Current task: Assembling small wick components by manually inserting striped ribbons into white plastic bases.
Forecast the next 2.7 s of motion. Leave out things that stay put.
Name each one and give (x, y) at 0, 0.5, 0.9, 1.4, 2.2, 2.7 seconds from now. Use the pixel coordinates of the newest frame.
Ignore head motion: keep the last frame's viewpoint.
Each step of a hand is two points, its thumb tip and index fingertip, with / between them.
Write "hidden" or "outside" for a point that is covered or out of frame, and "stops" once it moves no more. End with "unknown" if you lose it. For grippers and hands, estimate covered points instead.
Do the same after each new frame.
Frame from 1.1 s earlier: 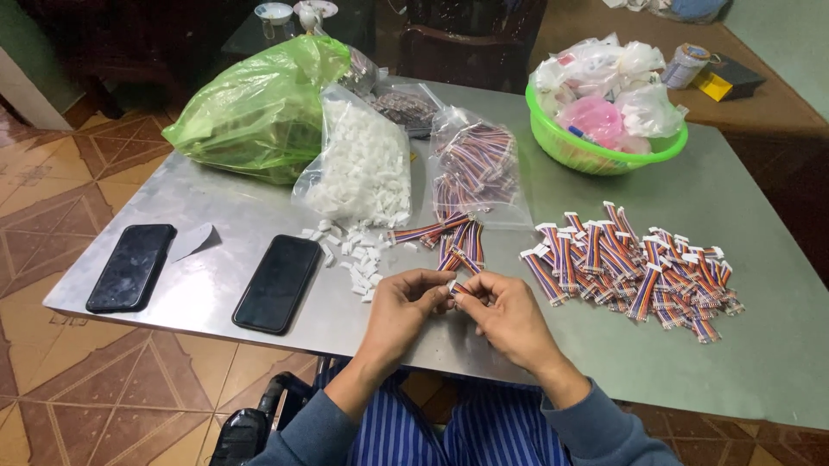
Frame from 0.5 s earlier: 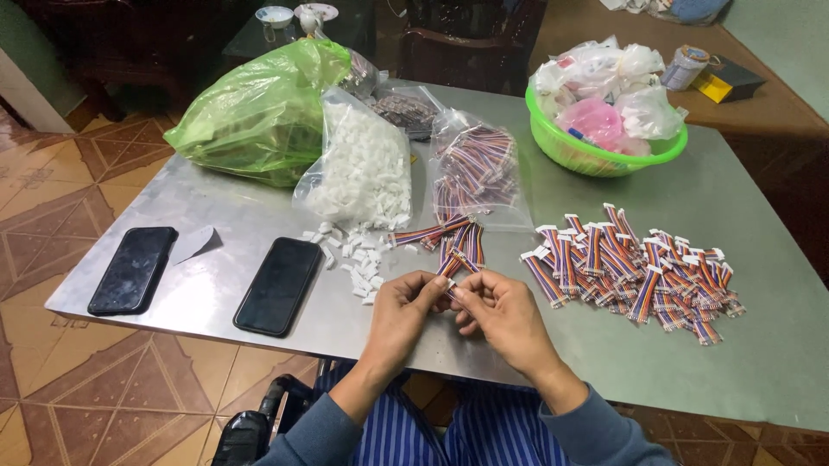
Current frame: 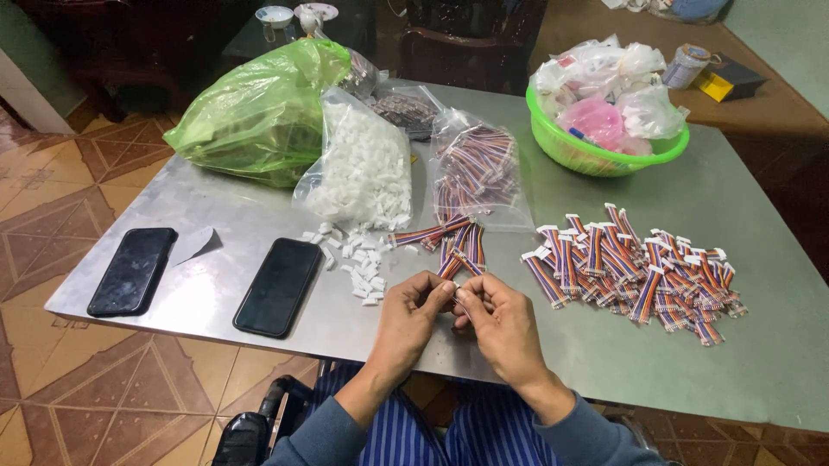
striped ribbon with white plastic base: (457, 295) (456, 292) (457, 291) (455, 292) (483, 304) (487, 298)
striped ribbon: (449, 265) (449, 265) (449, 265) (449, 265) (446, 274) (440, 283)
left hand: (453, 283)/(455, 299) (445, 276)/(453, 294) (447, 280)/(449, 297) (446, 279)/(448, 297) (436, 302)/(430, 284) (424, 279)/(426, 274)
right hand: (459, 291)/(456, 305) (447, 299)/(450, 303) (450, 293)/(454, 304) (448, 296)/(452, 308) (467, 285)/(468, 291) (475, 282)/(477, 280)

